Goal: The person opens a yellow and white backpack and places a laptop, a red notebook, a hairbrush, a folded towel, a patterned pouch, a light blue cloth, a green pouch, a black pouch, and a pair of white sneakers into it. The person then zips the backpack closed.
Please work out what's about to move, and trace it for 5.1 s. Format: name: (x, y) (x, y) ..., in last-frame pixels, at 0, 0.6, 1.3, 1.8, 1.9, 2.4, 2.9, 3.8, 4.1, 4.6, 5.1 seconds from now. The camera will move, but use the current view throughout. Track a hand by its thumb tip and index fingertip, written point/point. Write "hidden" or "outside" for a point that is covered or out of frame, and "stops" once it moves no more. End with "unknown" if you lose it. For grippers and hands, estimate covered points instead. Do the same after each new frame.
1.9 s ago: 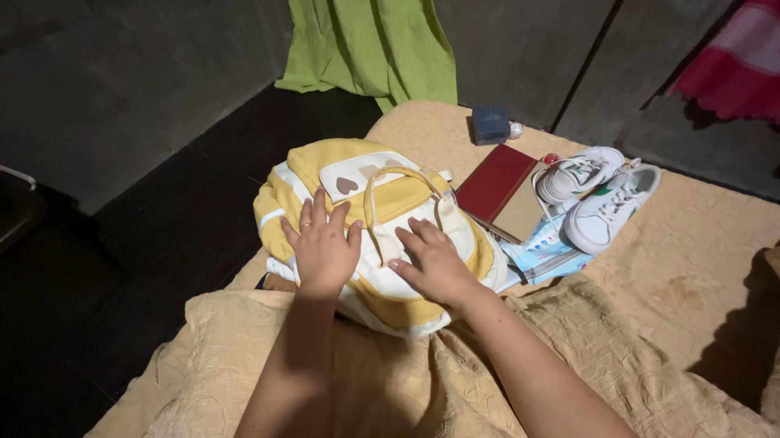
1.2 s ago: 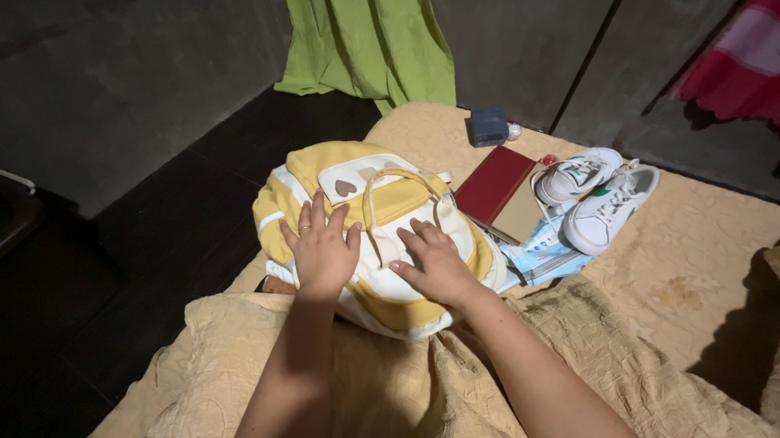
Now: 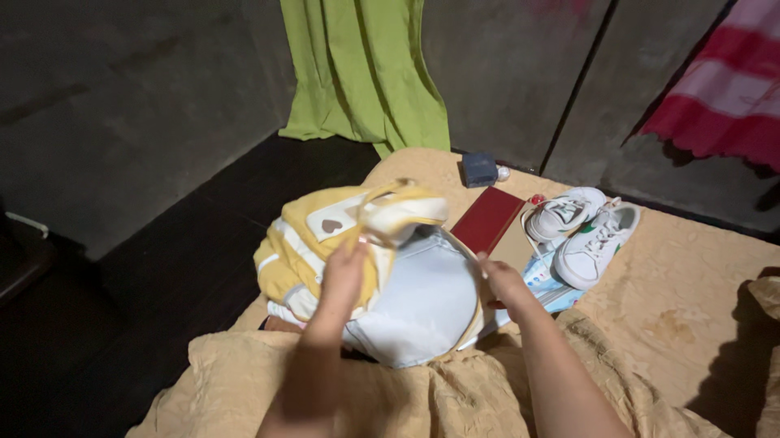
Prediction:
yellow and white backpack: (366, 268) (325, 211) (331, 283) (312, 269) (316, 268) (313, 267) (315, 270) (305, 255) (318, 257) (298, 262) (271, 249)
silver laptop: (490, 322) (490, 322) (490, 322) (490, 322) (490, 308) (484, 308) (487, 291) (529, 274) (607, 235) (511, 257) (401, 315)
left hand: (362, 238)/(370, 243) (154, 167)/(191, 129) (177, 278)/(155, 251) (364, 280)/(350, 246) (365, 284)/(347, 250) (328, 263)/(327, 265) (324, 261)/(324, 262) (299, 240)/(298, 240) (316, 248)/(316, 244) (335, 252)/(333, 254) (332, 252)/(333, 248)
right hand: (482, 255)/(483, 267) (457, 235)/(487, 208) (451, 243)/(459, 224) (482, 316)/(486, 325) (487, 320)/(490, 327) (480, 302)/(491, 311) (489, 292)/(486, 290) (597, 304)/(585, 294) (658, 293)/(676, 270) (615, 298)/(603, 280) (493, 319)/(469, 293)

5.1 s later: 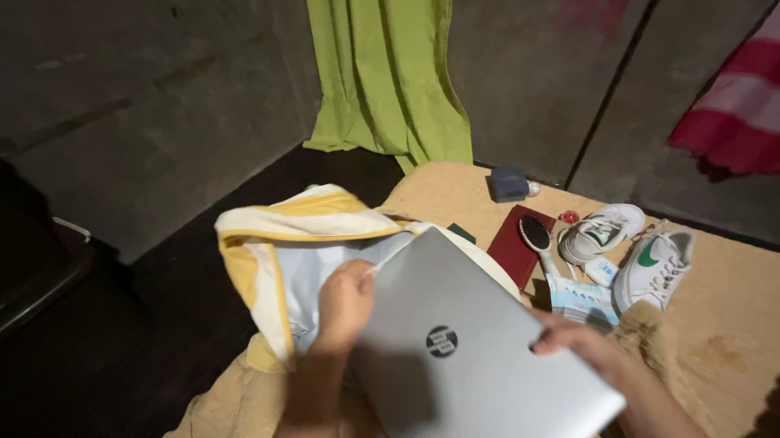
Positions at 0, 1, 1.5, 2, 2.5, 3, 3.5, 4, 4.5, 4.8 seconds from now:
yellow and white backpack: (311, 268) (343, 287) (365, 285) (353, 299) (376, 294) (387, 305) (387, 301) (379, 303) stops
silver laptop: (463, 347) (442, 344) (457, 332) (428, 336) (439, 333) (444, 338) stops
left hand: (370, 272)/(371, 269) (378, 277)/(372, 266) (379, 283)/(353, 262) (333, 234)/(273, 213) (291, 229)/(299, 234) (298, 232)/(294, 231) (296, 244)/(292, 247) (301, 246)/(300, 253) (310, 249)/(301, 245) (363, 267)/(366, 263)
right hand: (538, 347)/(508, 317) (549, 278)/(508, 296) (474, 307)/(482, 280) (456, 318)/(467, 296) (466, 301)/(477, 281) (502, 306)/(502, 311) (521, 296)/(518, 298) (535, 291)/(528, 294) (535, 284)/(535, 282) (561, 275)/(552, 269)

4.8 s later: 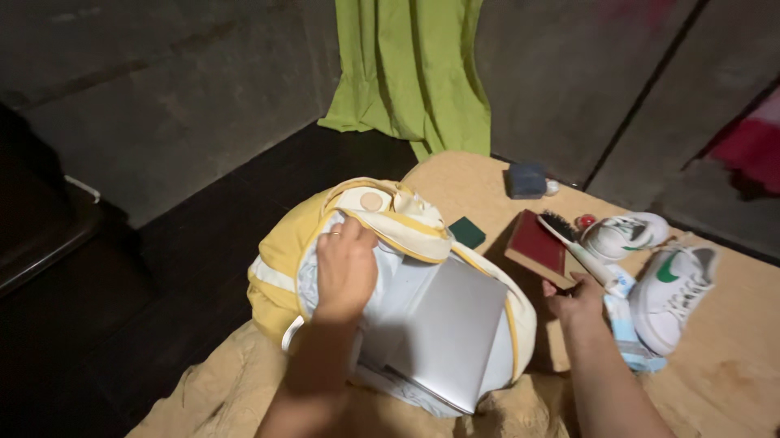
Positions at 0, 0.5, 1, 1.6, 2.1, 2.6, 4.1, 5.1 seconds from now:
yellow and white backpack: (378, 286) (379, 281) (355, 274) (361, 276) (370, 271) (382, 269) (517, 257) (510, 266)
red and tan notebook: (548, 252) (550, 253) (518, 338) (465, 309) (433, 299) (421, 306) (495, 293) (495, 293)
left hand: (369, 246)/(373, 242) (406, 301)/(392, 276) (381, 263)/(378, 267) (399, 282)/(394, 282) (382, 282)/(375, 240) (416, 268)/(405, 227) (470, 207)/(470, 184) (432, 269)/(431, 249)
right hand: (574, 271)/(565, 264) (589, 265)/(576, 257) (588, 290)/(571, 280) (519, 281)/(501, 285) (463, 280)/(461, 286) (424, 296)/(434, 287) (547, 273)/(554, 272) (477, 305)/(468, 285)

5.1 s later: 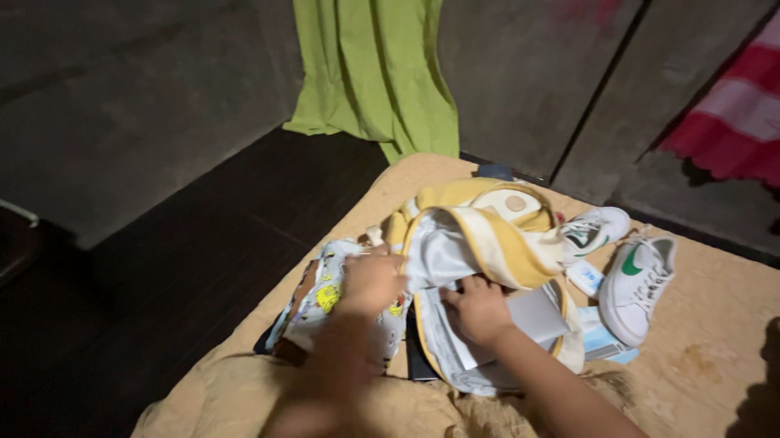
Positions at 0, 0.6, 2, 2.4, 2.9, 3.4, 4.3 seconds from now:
yellow and white backpack: (481, 274) (484, 272) (507, 307) (507, 307) (481, 261) (493, 232) (488, 249)
grey SpongeBob print cloth: (341, 304) (354, 305) (505, 284) (569, 317) (620, 291) (493, 323) (473, 297)
left hand: (404, 281)/(402, 261) (341, 314)/(309, 291) (469, 310)/(478, 281) (544, 359)/(519, 300) (480, 286)/(478, 292) (428, 188)/(433, 188) (426, 186)/(433, 192)
right hand: (452, 314)/(442, 295) (501, 329)/(514, 330) (560, 252)/(500, 266) (596, 302)/(569, 290) (664, 305)/(623, 283) (518, 291)/(504, 290) (425, 286)/(426, 261)

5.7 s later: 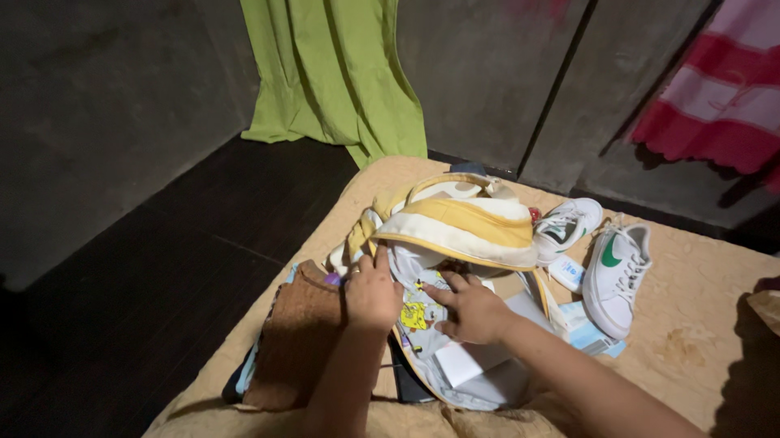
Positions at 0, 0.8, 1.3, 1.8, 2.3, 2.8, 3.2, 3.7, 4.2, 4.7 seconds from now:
yellow and white backpack: (453, 274) (453, 325) (454, 341) (454, 354) (454, 354) (462, 283) (475, 281) (482, 259) (487, 248) (462, 267)
grey SpongeBob print cloth: (429, 316) (423, 336) stops
folded brown towel: (302, 338) (302, 338) (319, 340) (339, 336) (510, 282) (627, 248) (539, 257) (495, 279) (509, 296) (507, 311)
left hand: (398, 288)/(379, 248) (295, 371)/(252, 349) (284, 350)/(251, 335) (327, 327)/(332, 312) (474, 334)/(465, 330) (454, 287)/(473, 254) (438, 225)/(456, 180) (444, 234)/(468, 196) (438, 233)/(455, 190) (421, 262)/(447, 231)
right hand: (438, 330)/(424, 288) (466, 389)/(480, 382) (460, 376)/(461, 367) (415, 349)/(410, 330) (537, 264)/(518, 264) (635, 248)/(642, 225) (500, 312)/(497, 291) (435, 248)/(438, 241) (464, 266)/(475, 266) (456, 275)/(465, 270)

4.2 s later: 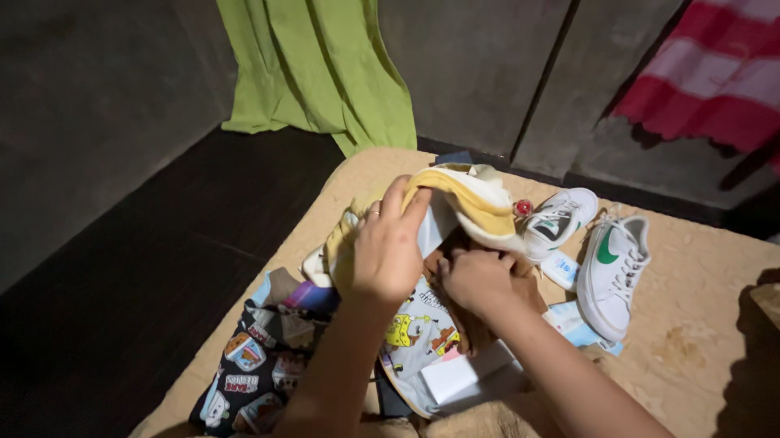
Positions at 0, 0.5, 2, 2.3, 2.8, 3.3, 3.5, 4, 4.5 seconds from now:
yellow and white backpack: (445, 268) (423, 285) (430, 297) (416, 301) (427, 308) (421, 308) (442, 306) (432, 284) (441, 277)
folded brown towel: (494, 298) (492, 313) (478, 315) stops
black patterned cloth: (262, 365) (262, 365) (262, 365) (274, 371) (289, 359) (280, 368) (279, 344) (458, 299) (443, 333)
left hand: (410, 236)/(426, 188) (395, 267)/(422, 231) (276, 347)/(249, 326) (269, 363)/(242, 358) (276, 349)/(230, 331) (276, 355)/(267, 340) (248, 343)/(266, 308) (429, 286)/(427, 283) (423, 285)/(410, 273)
right hand: (446, 266)/(459, 265) (439, 274)/(450, 268) (468, 251)/(470, 222) (487, 259)/(488, 239) (479, 251)/(480, 206) (460, 246)/(466, 201) (460, 234)/(464, 204) (461, 202)/(466, 182) (445, 311)/(453, 279)

